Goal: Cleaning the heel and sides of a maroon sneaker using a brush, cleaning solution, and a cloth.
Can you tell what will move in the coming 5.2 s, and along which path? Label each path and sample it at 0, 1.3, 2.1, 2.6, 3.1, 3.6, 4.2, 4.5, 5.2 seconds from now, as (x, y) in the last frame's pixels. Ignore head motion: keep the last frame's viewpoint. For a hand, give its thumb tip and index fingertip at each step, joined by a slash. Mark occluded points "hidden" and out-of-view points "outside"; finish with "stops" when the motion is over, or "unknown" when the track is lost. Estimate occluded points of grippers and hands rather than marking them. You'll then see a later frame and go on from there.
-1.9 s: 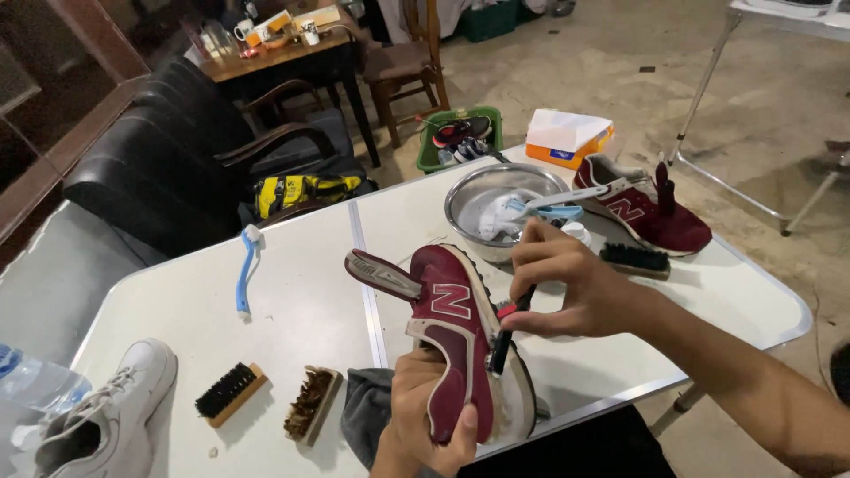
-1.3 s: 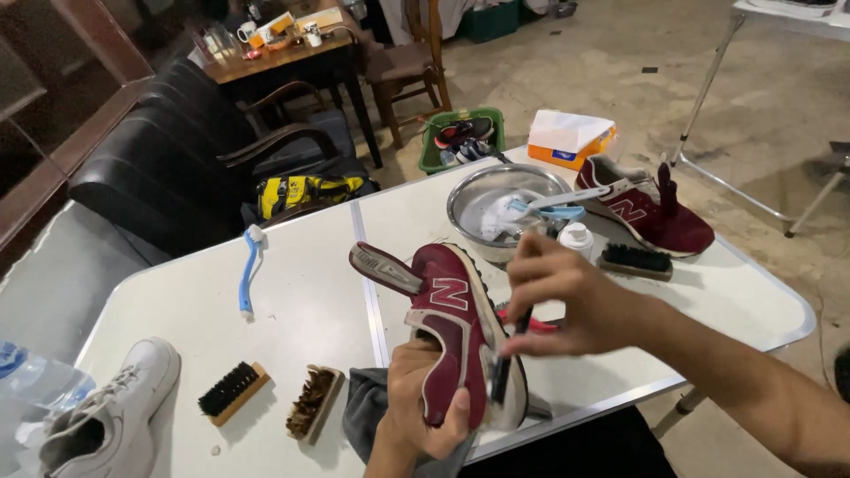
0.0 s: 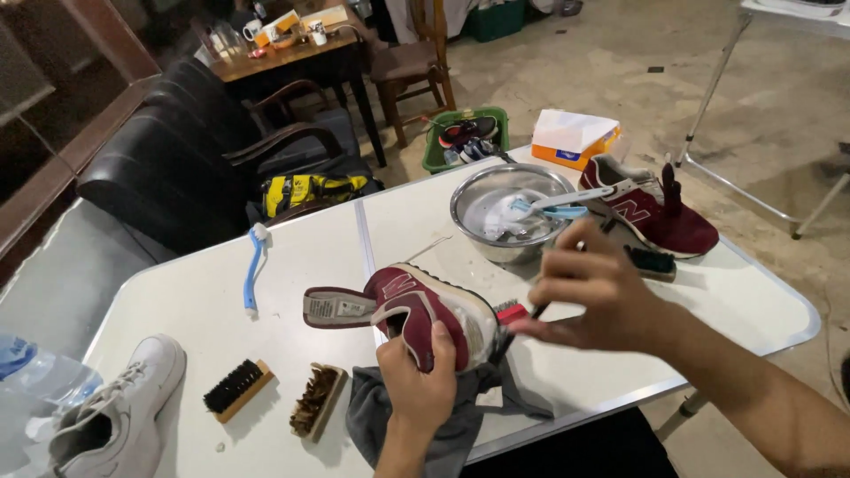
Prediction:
maroon sneaker: (428, 316) (466, 337) (458, 328) (453, 331) (439, 318) (434, 313) (443, 330) stops
black toothbrush: (547, 300) (544, 328) (551, 306) (551, 325) (532, 296) (541, 282) (529, 269) (527, 271) (525, 282)
left hand: (439, 324)/(427, 367) (492, 412)/(454, 433) (479, 374)/(445, 398) (446, 315)/(444, 365) (428, 286)/(421, 341) (411, 281)/(415, 329) (431, 301)/(426, 356) (442, 301)/(435, 354) (447, 299)/(444, 353)
right hand: (508, 339)/(541, 310) (531, 371)/(546, 342) (515, 314)/(563, 317) (510, 346)/(550, 337) (492, 312)/(525, 313) (498, 296)/(536, 295) (495, 256)/(519, 274) (499, 256)/(529, 275) (490, 292)/(523, 304)

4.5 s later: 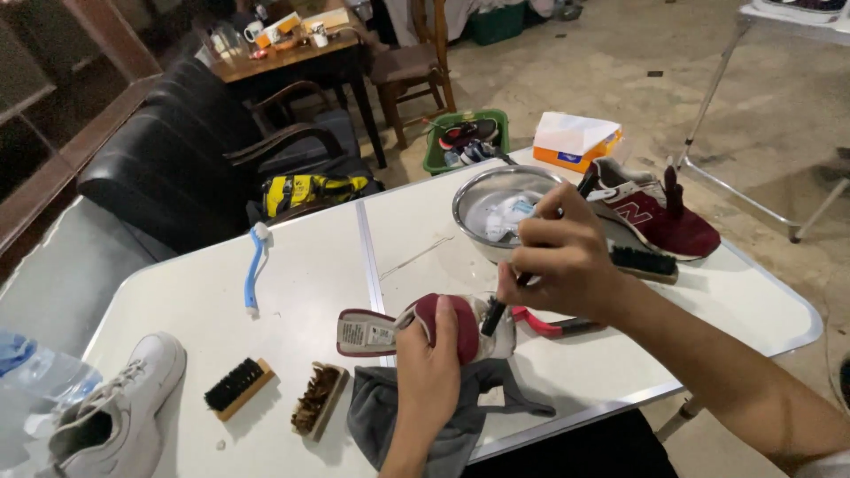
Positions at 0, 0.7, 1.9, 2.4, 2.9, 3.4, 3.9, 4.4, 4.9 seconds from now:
maroon sneaker: (454, 331) (451, 327) (447, 339) (408, 332) (399, 300) (401, 286) (419, 293) (397, 299) (413, 306)
black toothbrush: (530, 270) (527, 282) (533, 292) (543, 276) (497, 282) stops
gray cloth: (453, 416) (453, 416) (453, 416) (453, 416) (456, 395) (494, 358) (476, 373) (479, 376) (456, 383)
left hand: (444, 300)/(437, 353) (449, 298)/(446, 352) (475, 408)/(450, 429) (383, 343)/(390, 384) (399, 332)/(399, 364) (457, 334)/(432, 367) (481, 347)/(469, 349) (465, 346)/(454, 361) (385, 300)/(416, 330)
right hand: (502, 255)/(532, 274) (493, 291)/(526, 303) (505, 297)/(538, 316) (515, 259)/(540, 292) (481, 340)/(484, 329) (515, 298)/(516, 291) (465, 276)/(473, 281) (442, 293)/(453, 289) (465, 329)/(468, 336)

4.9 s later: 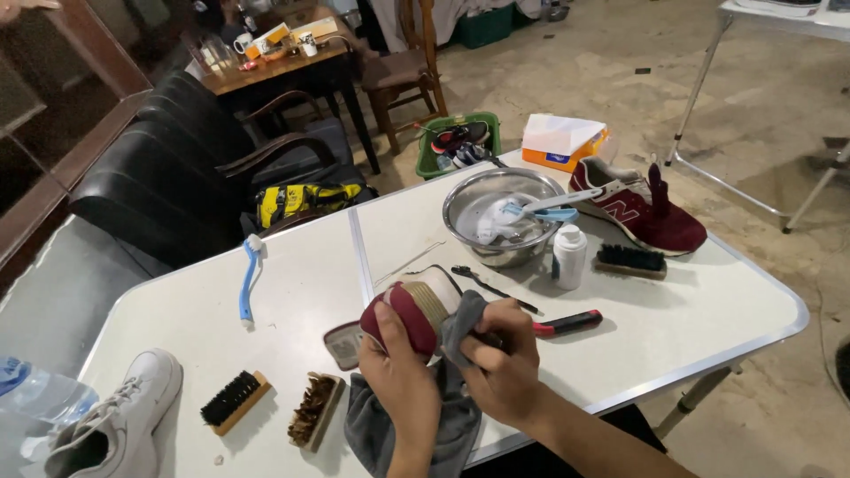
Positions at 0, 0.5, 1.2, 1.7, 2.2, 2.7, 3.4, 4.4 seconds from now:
maroon sneaker: (405, 313) (407, 310) (402, 307) (402, 325) (428, 358) (425, 334) (450, 339) (456, 349)
gray cloth: (445, 389) (437, 389) (447, 398) (438, 411) (421, 416) stops
white cleaning solution bottle: (568, 256) (568, 256) (568, 256) (568, 256) (563, 251) (554, 272) (491, 310) (502, 317)
left hand: (378, 308)/(410, 338) (375, 294)/(400, 327) (354, 290)/(379, 317) (369, 319)/(395, 300) (417, 365)/(414, 357) (418, 329)/(417, 317) (449, 356)/(445, 334) (456, 363)/(455, 339)
right hand: (457, 335)/(460, 342) (450, 308)/(446, 312) (454, 327)/(453, 325) (450, 343)/(441, 344) (541, 257)/(565, 212) (547, 291)/(554, 222) (500, 333)/(470, 305) (506, 338)/(477, 311)

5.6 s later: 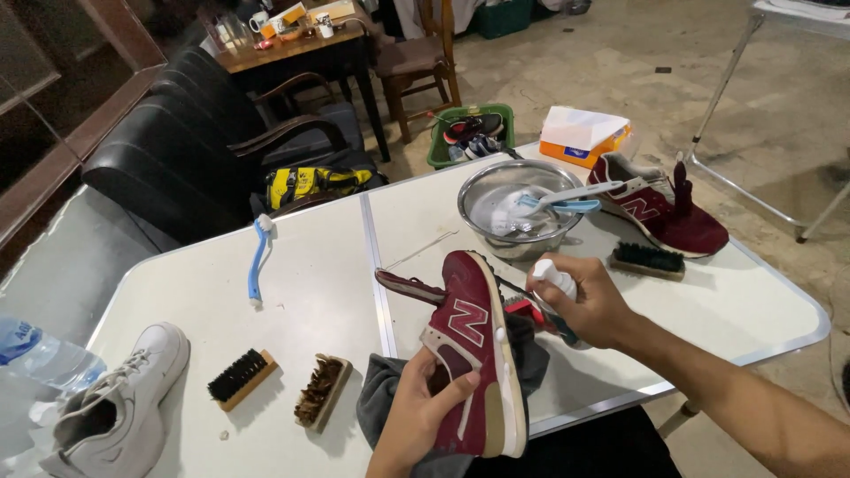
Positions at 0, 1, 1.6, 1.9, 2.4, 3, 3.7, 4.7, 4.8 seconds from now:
maroon sneaker: (477, 351) (475, 350) (489, 363) (489, 363) (445, 325) (429, 304) (439, 304) (451, 303) (454, 303)
black toothbrush: (510, 284) (510, 284) (510, 284) (510, 284) (510, 284) (496, 280) (486, 277) (484, 296) (489, 315)
white cleaning solution bottle: (560, 285) (534, 324) (533, 278) (541, 258) (585, 261) stops
left hand: (477, 366)/(477, 341) (474, 369)/(473, 345) (487, 386)/(479, 352) (488, 394)/(483, 365) (455, 355)/(436, 309) (445, 309)/(432, 292) (453, 300)/(446, 297) (464, 296)/(465, 290) (466, 296)/(467, 288)
right hand: (535, 285)/(530, 293) (531, 345)/(505, 312) (516, 303)/(506, 261) (522, 275)/(516, 236) (558, 266)/(583, 218) (505, 287)/(514, 288) (486, 281)/(504, 271) (480, 318)/(506, 297) (478, 347)/(496, 326)

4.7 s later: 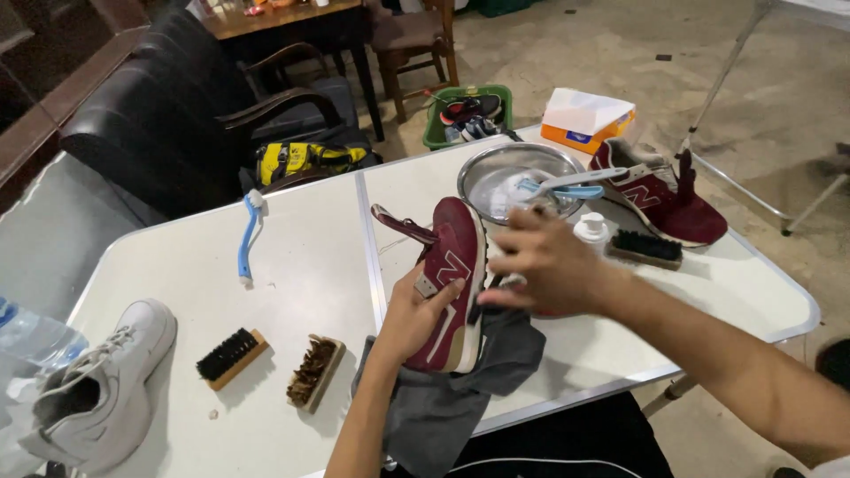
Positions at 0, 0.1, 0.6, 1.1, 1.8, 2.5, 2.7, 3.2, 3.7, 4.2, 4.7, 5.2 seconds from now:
maroon sneaker: (452, 284) (455, 284) (457, 288) (466, 289) (507, 308) (482, 294) (482, 295) (459, 289) (461, 286) (455, 288) (467, 288) (497, 303)
black toothbrush: (498, 275) (500, 295) (520, 246) (558, 191) (590, 192) (532, 298) (571, 231) (527, 271) (511, 292) (524, 252) (548, 211) (580, 139)
left hand: (465, 277)/(466, 272) (468, 278)/(468, 269) (466, 286)/(471, 281) (476, 301)/(487, 294) (509, 328)/(500, 335) (487, 309)/(496, 299) (484, 311)/(492, 302) (466, 294)/(474, 291) (467, 286)/(473, 278) (459, 288)/(466, 281) (474, 296)/(481, 288) (499, 325)/(503, 327)
right hand: (480, 300)/(507, 280) (476, 329)/(495, 308) (491, 271)/(515, 252) (524, 220)/(553, 200) (560, 244)/(569, 207) (502, 333)/(520, 310) (528, 248)/(558, 232) (496, 306)/(517, 290) (481, 325)/(505, 307) (484, 275)/(516, 266) (508, 242)/(537, 226) (553, 211)/(567, 189)

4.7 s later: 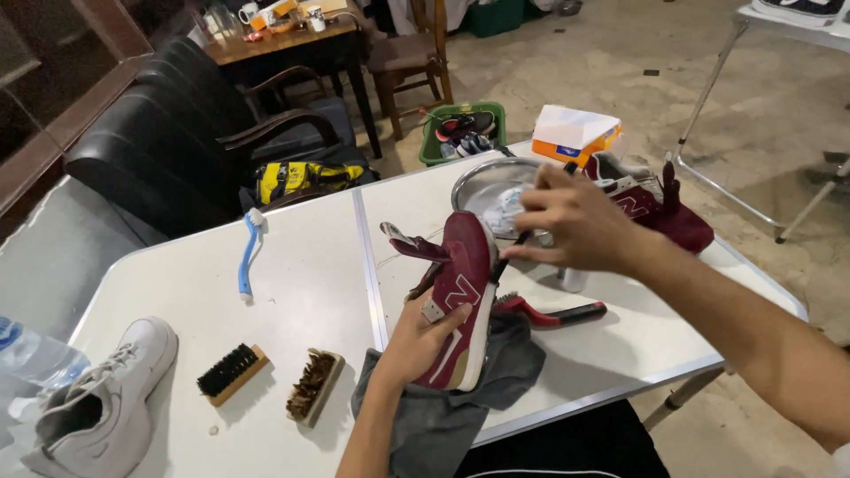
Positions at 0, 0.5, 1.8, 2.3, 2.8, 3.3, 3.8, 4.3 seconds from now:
maroon sneaker: (461, 300) (490, 314) (463, 284) (459, 279) (461, 281) (469, 282) (460, 289) (469, 291)
black toothbrush: (530, 226) (557, 179) (521, 228) (508, 225) (523, 246) (531, 263) (512, 281) (535, 237)
left hand: (468, 308)/(475, 300) (492, 336)/(496, 338) (469, 281)/(473, 289) (463, 277)/(466, 290) (468, 275)/(471, 283) (476, 283)/(465, 300) (467, 291)/(472, 284) (475, 303)/(482, 293)
right hand: (500, 254)/(528, 238) (543, 224)/(555, 202) (497, 262)/(520, 239) (491, 264)/(514, 234) (497, 279)/(519, 257) (505, 292)/(528, 273) (487, 308)/(514, 292) (516, 252)/(540, 238)

